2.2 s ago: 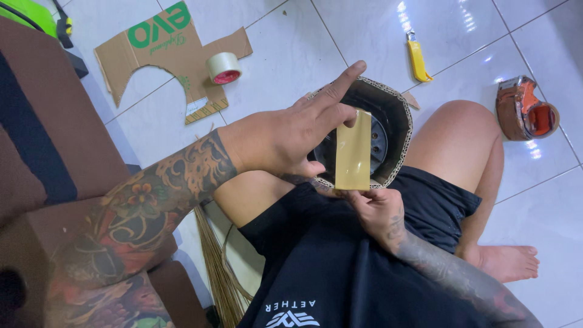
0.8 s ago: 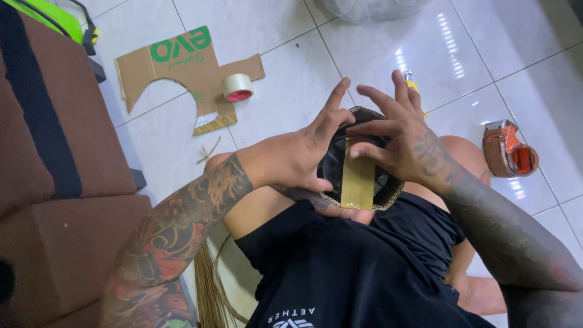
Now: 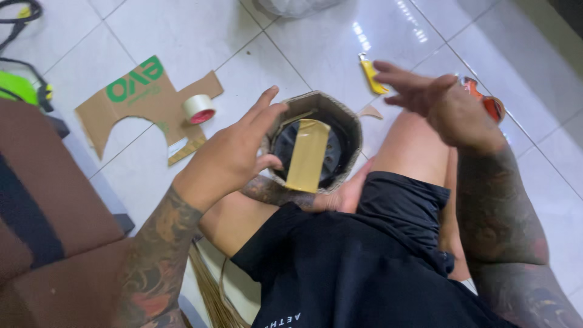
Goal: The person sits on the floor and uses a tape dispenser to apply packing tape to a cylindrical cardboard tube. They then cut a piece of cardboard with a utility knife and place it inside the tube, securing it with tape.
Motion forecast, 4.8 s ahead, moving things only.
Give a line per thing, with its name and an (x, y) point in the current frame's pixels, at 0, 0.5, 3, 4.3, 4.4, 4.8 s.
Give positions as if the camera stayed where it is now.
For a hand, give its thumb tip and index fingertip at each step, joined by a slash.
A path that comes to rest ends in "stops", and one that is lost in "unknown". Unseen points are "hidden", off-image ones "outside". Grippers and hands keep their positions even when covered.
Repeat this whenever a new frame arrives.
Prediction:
cardboard tube: (314, 142) (285, 155) (301, 156) stops
strip of brown packing tape: hidden hidden hidden (316, 150) (313, 158) (299, 165)
orange tape dispenser: (486, 102) (470, 92) (493, 105) (463, 124) stops
left hand: (275, 172)/(276, 111) (252, 145)/(242, 114) unknown
right hand: (441, 72)/(385, 80) (446, 108)/(472, 101) (421, 62)/(463, 32) (402, 181)/(396, 189) (389, 182)/(383, 196) (361, 201)/(356, 210)

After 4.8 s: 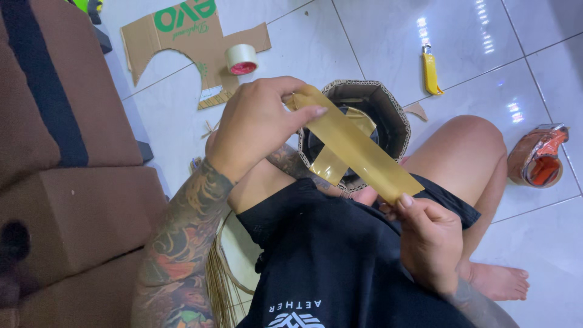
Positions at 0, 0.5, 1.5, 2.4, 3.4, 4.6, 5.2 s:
cardboard tube: (354, 135) (354, 135) (354, 135) (354, 135) (354, 135) (356, 120) (360, 118)
strip of brown packing tape: (355, 146) (356, 154) (348, 151) (353, 161) (346, 152) (362, 147) (362, 147)
left hand: (322, 106)/(312, 92) (313, 97)/(296, 85) (309, 92)/(293, 93) (317, 112)/(311, 103) (324, 108)/(314, 100) (319, 128)/(320, 104) (324, 140)/(325, 118)
right hand: (405, 201)/(395, 208) (400, 210)/(397, 220) (387, 207)/(384, 214) (391, 209)/(387, 215) (363, 179)/(357, 184) (390, 164)/(387, 93) (383, 138)/(388, 86)

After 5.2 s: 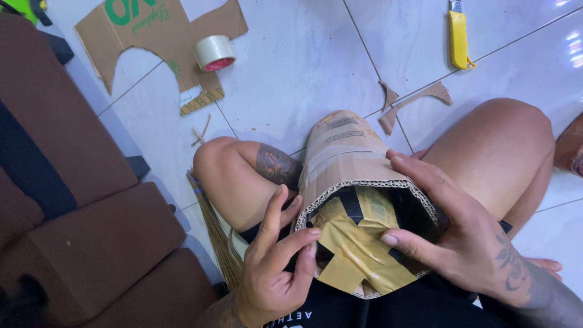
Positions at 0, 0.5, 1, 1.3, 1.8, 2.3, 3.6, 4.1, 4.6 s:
cardboard tube: (360, 191) (333, 190) (332, 188) (336, 191) (360, 255) (405, 197) (331, 232) (356, 267) (370, 316)
left hand: (309, 247)/(308, 224) (307, 239)/(293, 206) (306, 234)/(285, 200) (308, 231)/(288, 206) (301, 280)/(291, 196) (382, 249)/(327, 185) (297, 213)/(315, 173) (309, 255)/(268, 185) (310, 303)/(293, 242)
right hand: (390, 241)/(399, 161) (385, 227)/(387, 162) (381, 221)/(382, 164) (386, 216)/(389, 163) (444, 223)/(454, 183) (402, 221)/(401, 185) (326, 269)/(374, 235) outside/(510, 314) outside/(395, 327)

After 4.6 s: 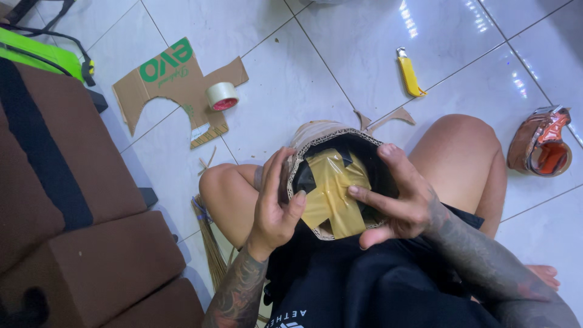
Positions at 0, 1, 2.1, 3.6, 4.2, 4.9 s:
cardboard tube: (339, 178) (331, 169) (357, 176) (352, 170) (297, 247) (307, 142)
left hand: (300, 193)/(285, 152) (313, 201)/(300, 161) (320, 226)/(299, 138) (343, 164)/(289, 99) (271, 179)/(289, 153) (294, 177)/(270, 142)
right hand: (363, 253)/(357, 185) (360, 195)/(356, 145) (416, 130)/(378, 117) (412, 159)/(390, 117) (360, 239)/(376, 161) (357, 156)/(342, 141)

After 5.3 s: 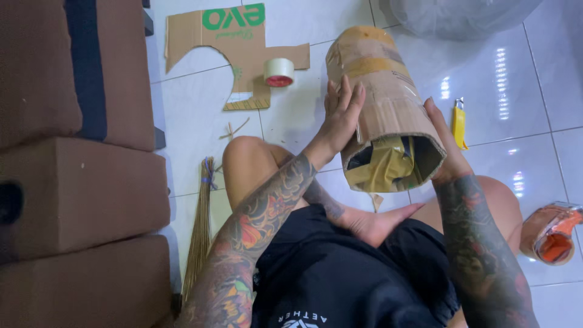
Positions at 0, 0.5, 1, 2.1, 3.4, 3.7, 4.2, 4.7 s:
cardboard tube: (383, 109) (405, 116) (391, 95) (398, 117) stops
cut cardboard sheet with green evo logo: (235, 46) (235, 46) (235, 46) (235, 46) (234, 39) (231, 14) (315, 56) (364, 89)
left hand: (363, 83)/(344, 69) (349, 66)/(355, 69) (334, 54)/(374, 72) (250, 83)/(230, 70) (261, 81)/(221, 81) (249, 73)/(235, 66) (225, 88)/(193, 88) (283, 87)/(248, 86)
right hand: (430, 95)/(394, 98) (428, 130)/(423, 122) (427, 94)/(420, 94) (478, 158)/(485, 154) (476, 170)/(482, 164) (475, 171)/(479, 166) (470, 141)/(467, 131) (437, 96)/(447, 63)

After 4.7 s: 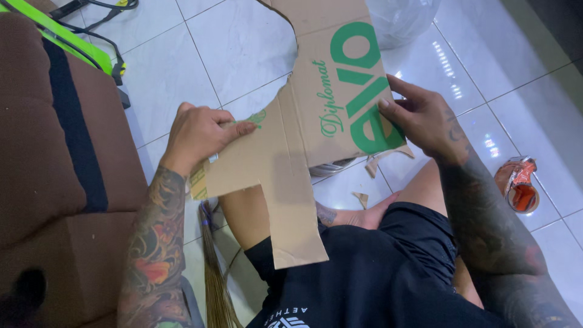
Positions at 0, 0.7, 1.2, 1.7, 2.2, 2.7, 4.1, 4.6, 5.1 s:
cut cardboard sheet with green evo logo: (305, 114) (303, 116) (305, 126) (312, 130) (310, 128) (301, 100) (338, 81) (334, 87) (337, 96)
yellow utility knife: (415, 118) (415, 118) (415, 118) (415, 118) (415, 118) (419, 88) (404, 114) (412, 142) (401, 143)
left hand: (254, 132)/(227, 139) (287, 124)/(276, 97) (309, 130)/(300, 124) (314, 117)/(309, 112) (315, 123)/(315, 107) (306, 101)/(304, 75) (353, 117)/(351, 83) (353, 122)/(346, 89) (359, 133)/(344, 94)
right hand: (379, 103)/(381, 76) (369, 121)/(378, 94) (369, 146)/(377, 122) (374, 146)/(379, 122) (334, 193)/(361, 161) (403, 101)/(428, 86) (397, 101)/(376, 105) (420, 133)/(394, 128) (402, 148)/(395, 143)

